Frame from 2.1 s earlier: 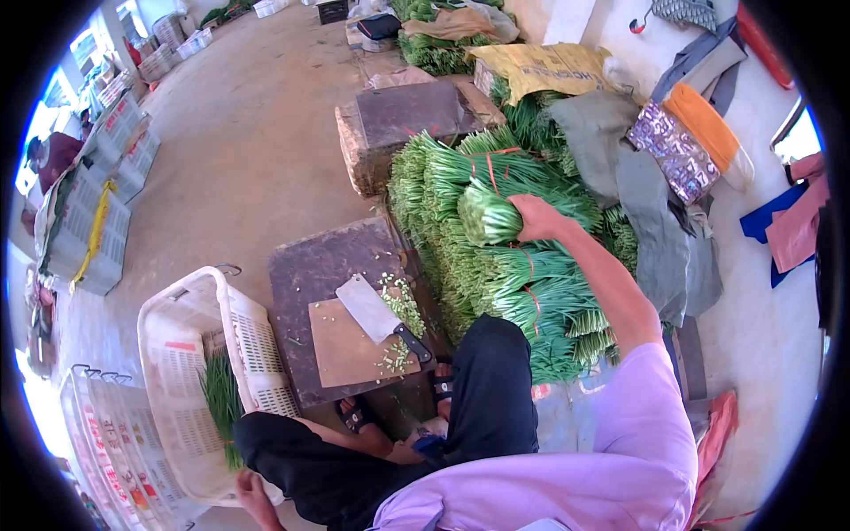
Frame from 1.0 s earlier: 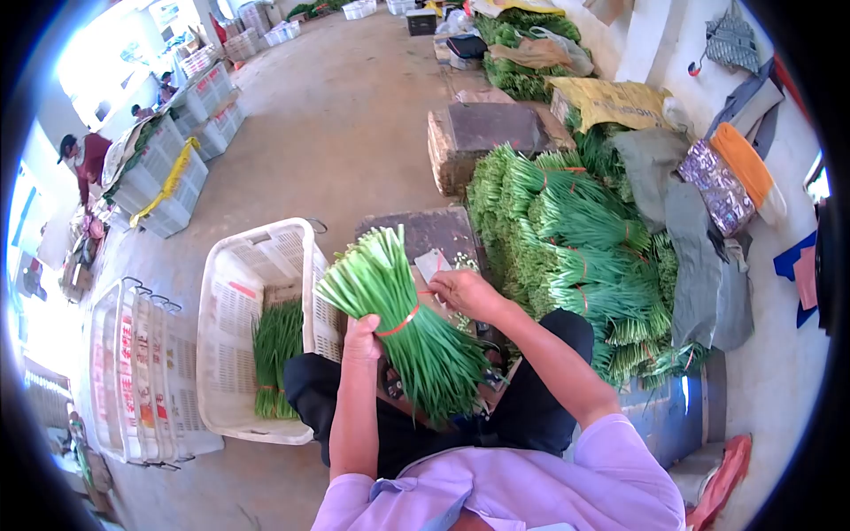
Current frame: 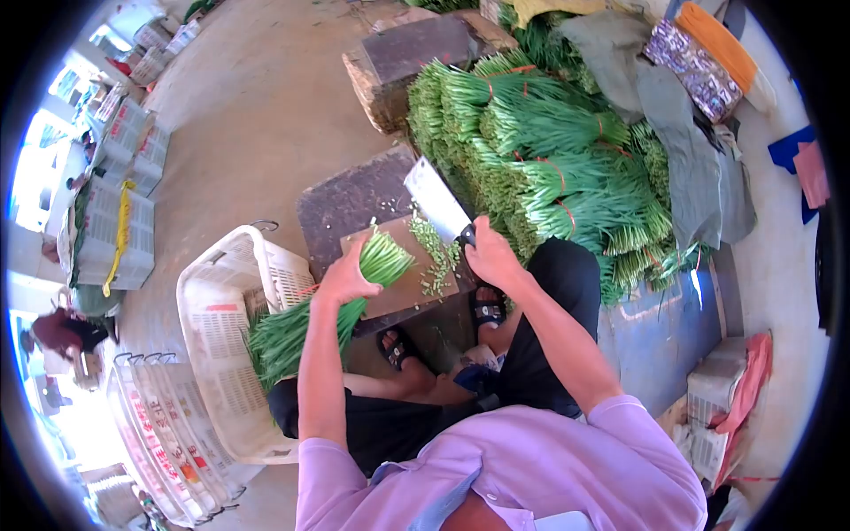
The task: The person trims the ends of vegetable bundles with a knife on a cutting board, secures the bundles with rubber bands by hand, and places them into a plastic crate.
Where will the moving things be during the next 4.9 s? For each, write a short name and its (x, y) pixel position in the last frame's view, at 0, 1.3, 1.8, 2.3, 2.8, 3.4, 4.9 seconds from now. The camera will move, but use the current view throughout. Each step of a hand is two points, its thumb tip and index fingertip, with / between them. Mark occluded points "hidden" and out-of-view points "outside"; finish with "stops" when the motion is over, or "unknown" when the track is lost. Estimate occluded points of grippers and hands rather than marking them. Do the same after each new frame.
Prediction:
bundle of green chives tied with a red band: (332, 299) (343, 306) (348, 309) (345, 304) (340, 290) (323, 319) (376, 355)
cleaver with a black handle: (440, 203) (431, 264) (432, 269) (413, 256) (422, 245) hidden (391, 294)
left hand: (378, 290)/(365, 234) (410, 284)/(387, 251) (410, 281)/(392, 253) (408, 284)/(391, 256) (374, 276)/(330, 227) (209, 317)/(217, 266) (315, 283)/(322, 250)
right hand: (468, 245)/(479, 229) (459, 309)/(461, 293) (451, 303)/(456, 299) (425, 278)/(428, 274) (432, 266)/(439, 247) (380, 300)/(378, 282) (357, 338)/(352, 327)

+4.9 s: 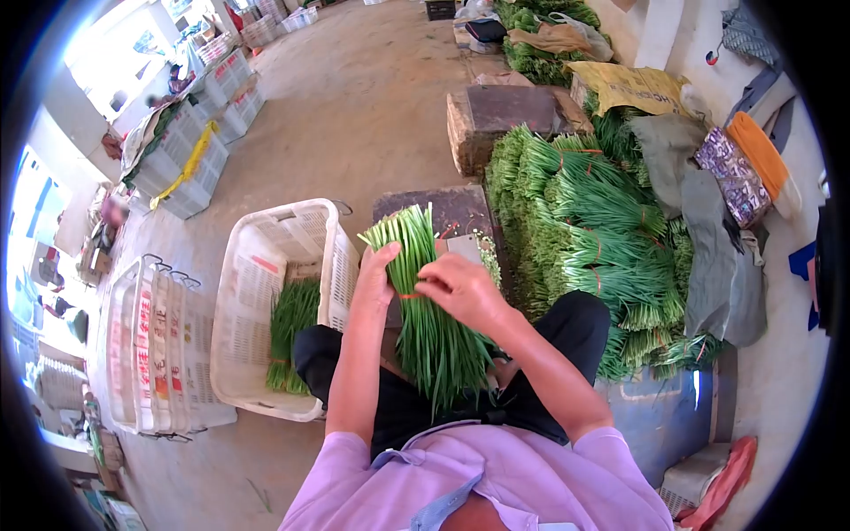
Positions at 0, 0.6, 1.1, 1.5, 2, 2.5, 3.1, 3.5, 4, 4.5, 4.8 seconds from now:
bundle of green chives tied with a red band: (425, 312) (420, 269) (443, 254) (429, 282) (428, 273) (430, 275) (432, 278) (432, 280) (439, 279) (439, 282) (444, 272)
left hand: (400, 241)/(409, 224) (394, 240)/(346, 191) (409, 322)/(393, 292) (421, 286)/(428, 271) (437, 299)/(427, 278) (441, 305)/(433, 284) (443, 309)/(436, 287) (445, 310)/(438, 288) stops
right hand: (421, 288)/(421, 276) (441, 294)/(423, 336) (459, 276)/(438, 265) (444, 333)/(444, 292) (437, 291)/(439, 286) (430, 269)/(427, 262) (436, 275)/(434, 266) (437, 274)/(436, 268) (452, 252)/(454, 253) (431, 272)/(428, 274) (416, 282)/(419, 279)

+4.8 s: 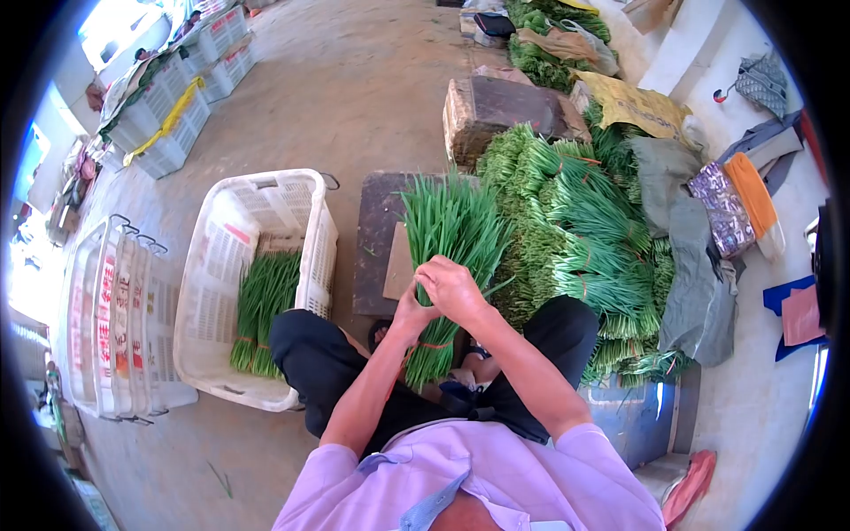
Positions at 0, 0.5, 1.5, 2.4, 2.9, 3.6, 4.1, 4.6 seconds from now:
bundle of green chives tied with a red band: (445, 265) (424, 271) stops
left hand: (448, 306)/(430, 280) (423, 297)/(424, 273) (432, 302)/(433, 275) stops
right hand: (418, 273)/(421, 270) (468, 301)/(464, 301) (468, 260)/(469, 251) (473, 264)/(469, 266) (462, 280)/(463, 275) (454, 291)/(455, 292) (465, 313)/(466, 317) (481, 218)/(478, 227)

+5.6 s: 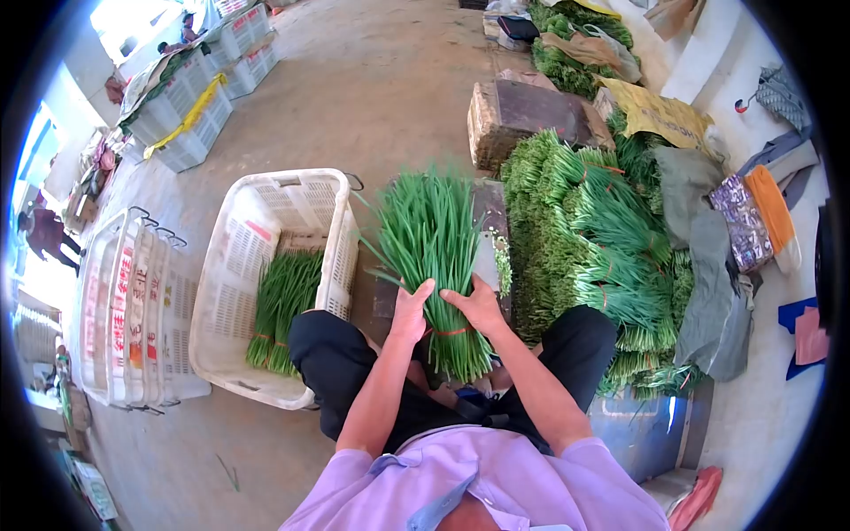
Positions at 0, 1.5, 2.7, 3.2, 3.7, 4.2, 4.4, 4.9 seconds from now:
left hand: (427, 281)/(422, 265) (444, 295)/(437, 282) (424, 282)/(430, 273) (416, 283)/(416, 273) (422, 285)/(424, 277) (416, 285)/(417, 275) (408, 278)/(423, 267) (438, 286)/(428, 269)
right hand: (445, 293)/(457, 278) (464, 254)/(468, 253) (449, 295)/(467, 270) (461, 270)/(464, 253) (454, 276)/(457, 271) (503, 264)/(494, 269) (487, 297)/(493, 285) (443, 301)/(457, 277)

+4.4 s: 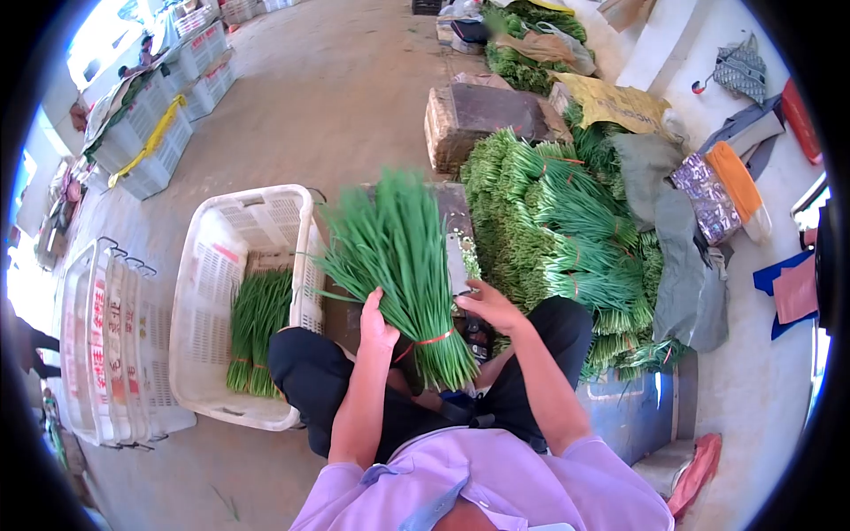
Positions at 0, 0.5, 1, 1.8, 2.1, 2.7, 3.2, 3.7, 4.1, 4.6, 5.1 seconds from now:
left hand: (379, 286)/(392, 274) (409, 291)/(398, 275) (402, 292)/(400, 280) (413, 301)/(410, 295) (416, 302)/(412, 297) (396, 292)/(394, 285) (388, 291)/(386, 282) (391, 293)/(388, 283) (376, 284)/(399, 276) (415, 302)/(410, 288) (412, 303)/(410, 290)
right hand: (458, 297)/(464, 284) (416, 305)/(427, 280) (423, 296)/(445, 263) (423, 272)/(421, 261) (428, 274)/(431, 268) (443, 353)/(445, 338) (452, 264)/(452, 254) (440, 295)/(450, 262) (433, 322)/(430, 297) (427, 289)/(436, 276) (440, 289)/(447, 270)

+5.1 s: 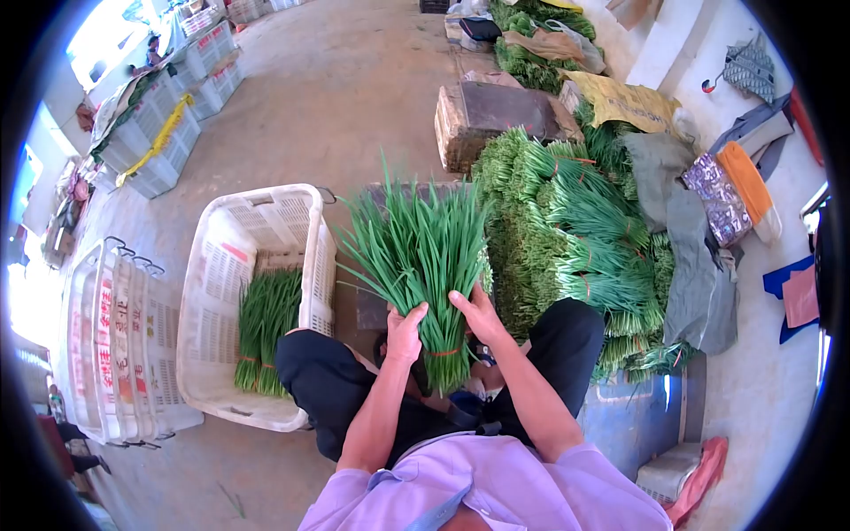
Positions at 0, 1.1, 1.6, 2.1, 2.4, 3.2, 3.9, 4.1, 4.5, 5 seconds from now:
bundle of green chives tied with a red band: (432, 281) (447, 289) (450, 294) (454, 301) (452, 303) (447, 303) (416, 294) (414, 281) (403, 207) (445, 232)
left hand: (423, 305)/(421, 292) (443, 318)/(440, 306) (446, 318)/(444, 308) (447, 319)/(445, 311) (449, 318)/(447, 309) (445, 316)/(443, 302) (377, 280)/(406, 271) (382, 288)/(397, 274) (259, 281)/(252, 266) (242, 338)/(238, 347)
right hand: (452, 291)/(459, 271) (468, 200)/(458, 193) (447, 174)/(443, 172) (424, 186)/(427, 191) (407, 251)/(406, 239) (399, 242)/(401, 250) (431, 317)/(428, 299) (428, 298)/(431, 282) (425, 228)/(422, 217) (459, 237)/(446, 236)

